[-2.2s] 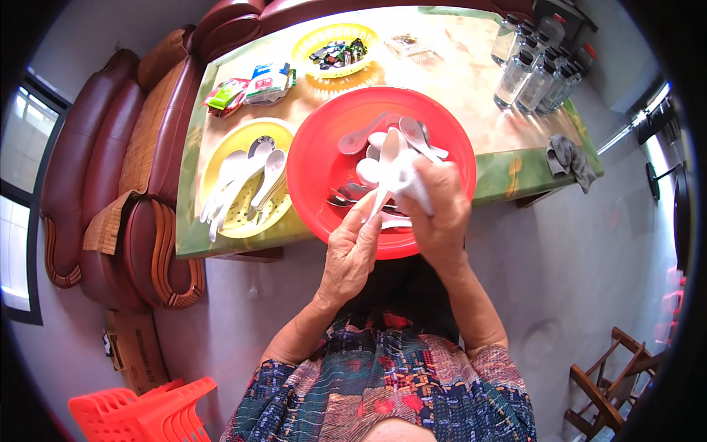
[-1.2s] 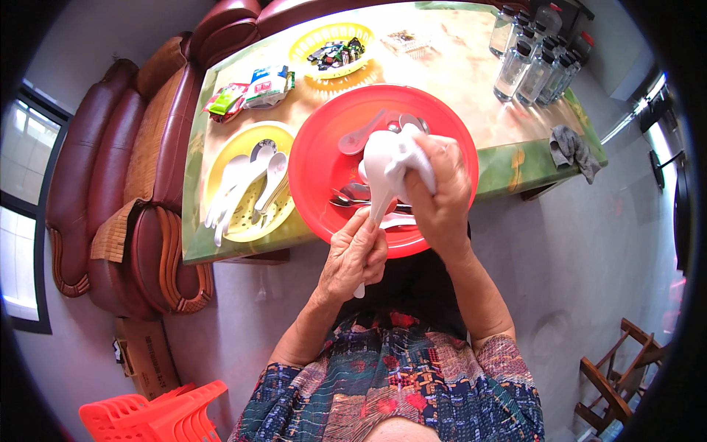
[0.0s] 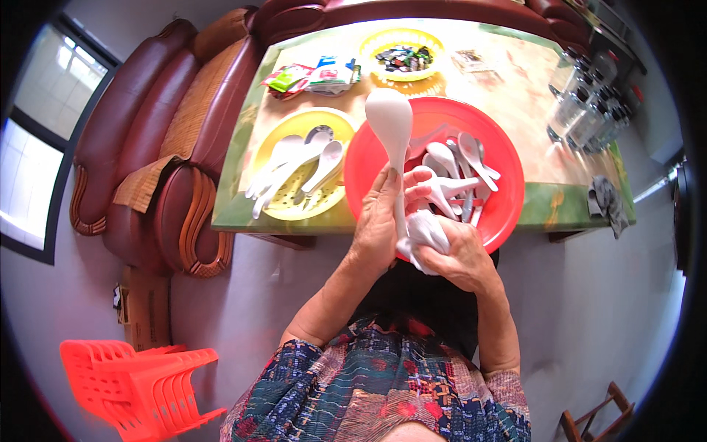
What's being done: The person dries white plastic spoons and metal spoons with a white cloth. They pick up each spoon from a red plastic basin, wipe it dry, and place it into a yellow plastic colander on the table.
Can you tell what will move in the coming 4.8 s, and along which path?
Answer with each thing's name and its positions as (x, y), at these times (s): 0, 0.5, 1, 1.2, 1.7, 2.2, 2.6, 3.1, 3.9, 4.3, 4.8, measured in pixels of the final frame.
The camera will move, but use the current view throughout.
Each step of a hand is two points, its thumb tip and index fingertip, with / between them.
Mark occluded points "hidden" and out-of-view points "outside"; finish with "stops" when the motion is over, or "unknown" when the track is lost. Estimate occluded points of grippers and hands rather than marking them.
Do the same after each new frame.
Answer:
white cloth: (425, 236) (448, 222) (448, 223) (447, 224) (506, 217) (500, 218) (495, 213) (495, 213) (500, 177) (488, 190) (529, 174)
large white plastic ladle: (394, 149) (295, 148) (282, 154) stops
long slim metal spoon: hidden hidden hidden hidden hidden hidden (417, 212) (416, 195) (446, 255) (455, 226) (459, 217)
left hand: (390, 170)/(404, 152) (292, 163)/(283, 147) (278, 175)/(274, 160) (281, 169)/(276, 156) (421, 205)/(424, 194) (428, 212)/(426, 210) (429, 214)/(425, 213) (428, 193)/(428, 185) (444, 249)/(455, 226) (449, 240)/(461, 229) (444, 236)/(446, 228)
right hand: (424, 244)/(421, 225) (440, 232)/(441, 215) (440, 233)/(442, 218) (437, 235)/(440, 218) (526, 230)/(515, 204) (516, 225)/(505, 201) (506, 221)/(496, 202) (508, 216)/(499, 197) (483, 176)/(484, 167) (473, 188)/(471, 176) (518, 165)/(517, 154)

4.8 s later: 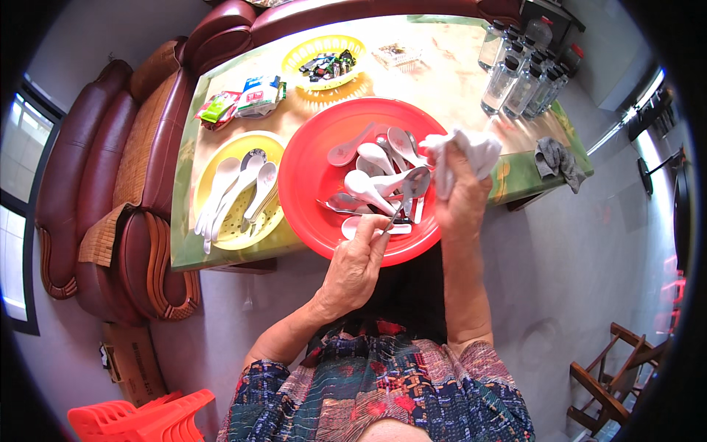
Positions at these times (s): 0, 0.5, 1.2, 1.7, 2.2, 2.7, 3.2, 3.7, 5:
white cloth: (462, 155) (421, 184) (426, 189) (399, 222) (388, 230) (389, 241) (390, 232) (426, 190) (395, 213)
long slim metal spoon: (398, 212) (394, 229) (416, 216) (389, 215) (350, 197) (336, 193) (328, 168) (357, 207) (354, 198)
left hand: (385, 235)/(387, 226) (389, 236)/(400, 248) (353, 197)/(364, 193) (363, 166)/(375, 162) (315, 153)/(330, 149) (292, 142)/(305, 137) (350, 179)/(345, 164) (360, 209)/(361, 180) (360, 208)/(365, 202)
right hand: (448, 148)/(446, 137) (421, 174)/(412, 151) (413, 187)/(401, 175) (386, 223)/(377, 213) (374, 238)/(369, 232) (379, 249)/(372, 237) (388, 234)/(396, 226) (397, 208)/(421, 175) (387, 215)/(380, 204)

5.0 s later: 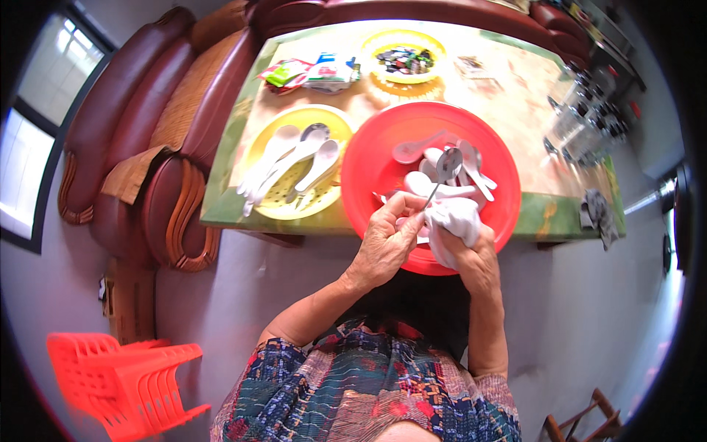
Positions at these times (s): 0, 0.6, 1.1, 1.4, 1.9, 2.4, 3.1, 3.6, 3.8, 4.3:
white cloth: (453, 224) (460, 228) (459, 228) (458, 229) (503, 230) (503, 229) (481, 211) (475, 229) (448, 245) (469, 198)
long slim metal spoon: (429, 201) (286, 161) (290, 155) (278, 155) stops
black-handled metal spoon: (411, 215) (411, 215) (411, 215) (411, 215) (411, 215) (424, 225) (435, 194) (430, 185) (415, 178) (442, 196)
left hand: (423, 211)/(428, 206) (289, 179)/(291, 167) (284, 162)/(287, 155) (273, 162)/(277, 153) (370, 171)/(374, 159) (417, 223)/(419, 218) (430, 204)/(437, 190) (437, 203)/(441, 211) (423, 187)/(435, 194) (429, 205)/(442, 196)
right hand: (445, 224)/(440, 212) (448, 229)/(448, 214) (447, 232)/(449, 215) (448, 232)/(451, 215) (504, 227)/(501, 205) (502, 226)/(499, 205) (466, 211)/(480, 189) (460, 225)/(475, 211) (443, 240)/(458, 219) (454, 202)/(484, 168)

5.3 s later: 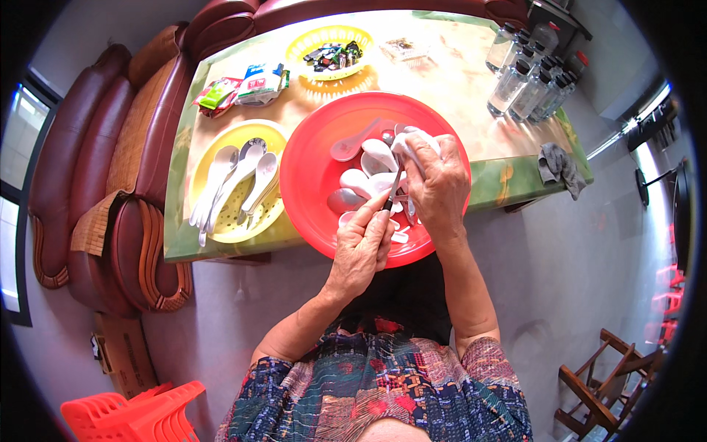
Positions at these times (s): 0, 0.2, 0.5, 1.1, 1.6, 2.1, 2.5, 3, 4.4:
white cloth: (415, 146) (393, 183) (412, 147) (407, 175) (409, 201) (410, 159) (391, 203) (384, 184) (431, 164)
black-handled metal spoon: (392, 194) (388, 197) (391, 195) (395, 194) (404, 199) (389, 205) (383, 196) (364, 185) (369, 191)
left hand: (384, 213)/(389, 191) (381, 212)/(388, 191) (383, 213)/(389, 192) (385, 212)/(386, 208) (388, 213)/(387, 212) (388, 216)/(388, 210) (373, 206)/(380, 200) (349, 196)/(358, 188) (363, 200)/(374, 187)
right hand: (407, 161)/(408, 140) (397, 188)/(394, 169) (412, 153)/(418, 135) (425, 151)/(404, 139) (410, 206)/(411, 188) (413, 164)/(416, 139) (396, 223)/(396, 192) (389, 209)/(388, 174) (418, 175)/(427, 149)

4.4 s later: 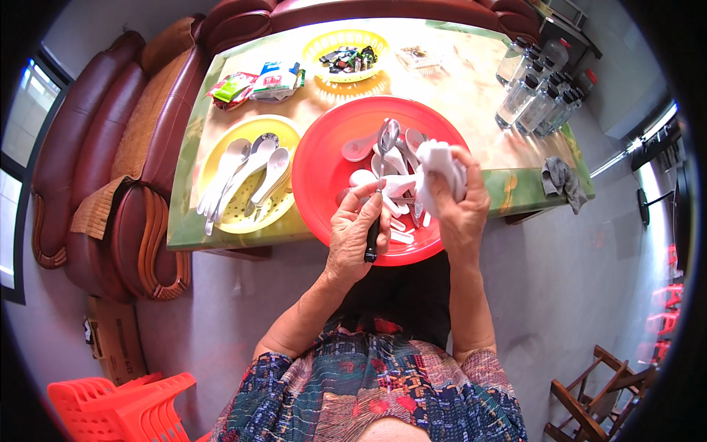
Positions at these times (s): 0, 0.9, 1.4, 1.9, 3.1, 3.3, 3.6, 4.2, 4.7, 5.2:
white cloth: (440, 168) (420, 137) (397, 183) (374, 223) (379, 220) (376, 244) (384, 272) (377, 256) (400, 242) (402, 240)
black-handled metal spoon: (379, 190) (396, 199) (389, 205) (363, 179) (360, 186) (346, 183) (325, 181) (318, 183) (221, 174) (216, 168)
left hand: (373, 198)/(384, 186) (386, 206)/(400, 192) (383, 199)/(394, 188) (357, 180)/(369, 173) (353, 180)/(370, 175) (341, 180)/(354, 175) (323, 169)/(332, 170) (322, 176)/(326, 175) (229, 185)/(221, 172) (218, 180)/(220, 175)
right hand: (428, 177)/(437, 153) (420, 150)/(426, 130) (402, 195)/(401, 173) (381, 242)/(372, 222) (383, 235)/(380, 207) (380, 257)/(370, 232) (391, 281)/(378, 259) (388, 265)/(376, 248) (404, 247)/(397, 225) (407, 246)/(400, 224)

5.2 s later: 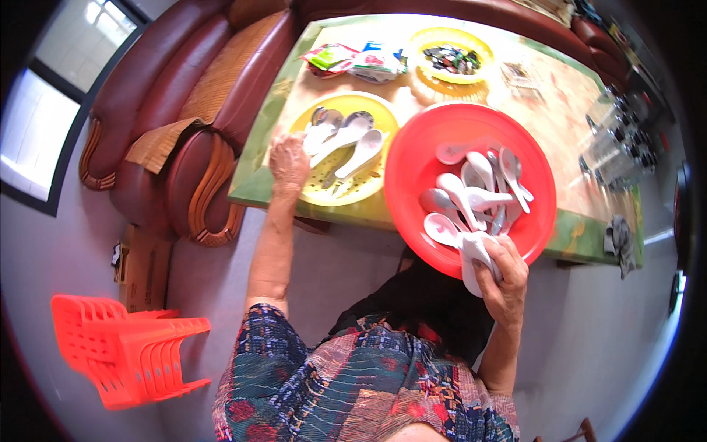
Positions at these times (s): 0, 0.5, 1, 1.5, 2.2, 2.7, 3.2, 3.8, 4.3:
white cloth: (477, 256) (520, 259) (547, 267) (537, 268) (533, 271) (544, 264) (527, 185) (527, 188) (533, 168)
flat-handled metal spoon: (447, 210) (447, 210) (447, 210) (454, 210) (445, 163) (459, 152) (488, 182) (498, 194) (499, 218)
left hand: (301, 145)/(303, 141) (343, 143)/(340, 124) (482, 220)/(482, 215) (472, 231)/(473, 222) (450, 169)/(444, 163) (417, 132)/(418, 125) (442, 165)/(440, 159) (449, 179)/(452, 174) (473, 201)/(480, 199)
right hand: (479, 263)/(481, 241) (535, 260)/(539, 235) (564, 272)/(564, 244) (557, 273)/(559, 247) (553, 274)/(554, 249) (563, 266)/(566, 243) (518, 195)/(530, 175) (528, 189)/(533, 172) (538, 168)/(534, 152)

